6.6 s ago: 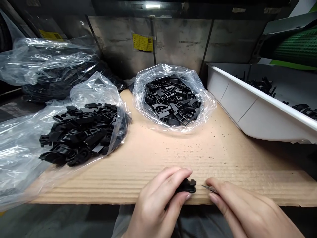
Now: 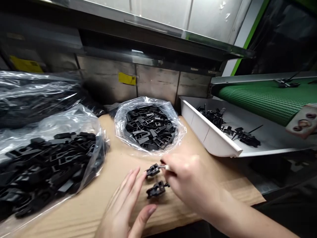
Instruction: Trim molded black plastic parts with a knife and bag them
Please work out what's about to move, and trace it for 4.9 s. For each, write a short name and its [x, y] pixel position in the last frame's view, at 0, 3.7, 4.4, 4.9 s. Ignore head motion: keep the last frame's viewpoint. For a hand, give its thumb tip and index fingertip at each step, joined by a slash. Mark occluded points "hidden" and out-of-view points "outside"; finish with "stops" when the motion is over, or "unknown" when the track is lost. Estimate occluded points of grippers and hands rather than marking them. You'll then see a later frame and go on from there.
utility knife: [166, 167] [184, 200] hidden hidden
black plastic buckle part: [156, 190] [167, 209] [160, 194] [163, 208]
black plastic buckle part: [153, 171] [144, 175] stops
black plastic sprue: [166, 184] [205, 165] stops
left hand: [144, 204]/[141, 173] [168, 215]/[176, 200] [159, 203]/[158, 178] [164, 213]/[175, 203]
right hand: [171, 169]/[166, 177] [174, 201]/[172, 202] unknown

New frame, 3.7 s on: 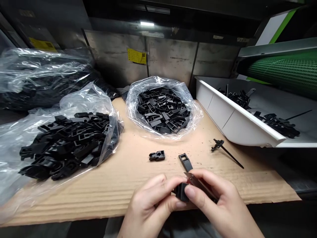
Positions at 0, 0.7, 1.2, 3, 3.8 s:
utility knife: [201, 186] hidden hidden [194, 199] [198, 198]
black plastic buckle part: [181, 192] [173, 176] [177, 190] [180, 198] [188, 204]
left hand: [182, 197]/[191, 184] [173, 185]/[172, 160] [178, 195]/[191, 188] [182, 203]/[189, 210] [179, 204]/[196, 198]

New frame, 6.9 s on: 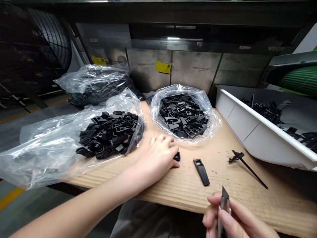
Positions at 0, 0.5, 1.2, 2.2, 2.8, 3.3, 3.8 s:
utility knife: hidden hidden [220, 181] [214, 200] [205, 195] [199, 192] [202, 199]
black plastic buckle part: [176, 157] [187, 184] [183, 187] [192, 191] [189, 181] [188, 185] [190, 192]
left hand: [178, 162]/[180, 155] [184, 194]/[194, 184] [186, 195]/[193, 188] [190, 198]/[199, 188] [187, 181]/[187, 168] [187, 192]/[202, 189] [189, 199]/[205, 197]

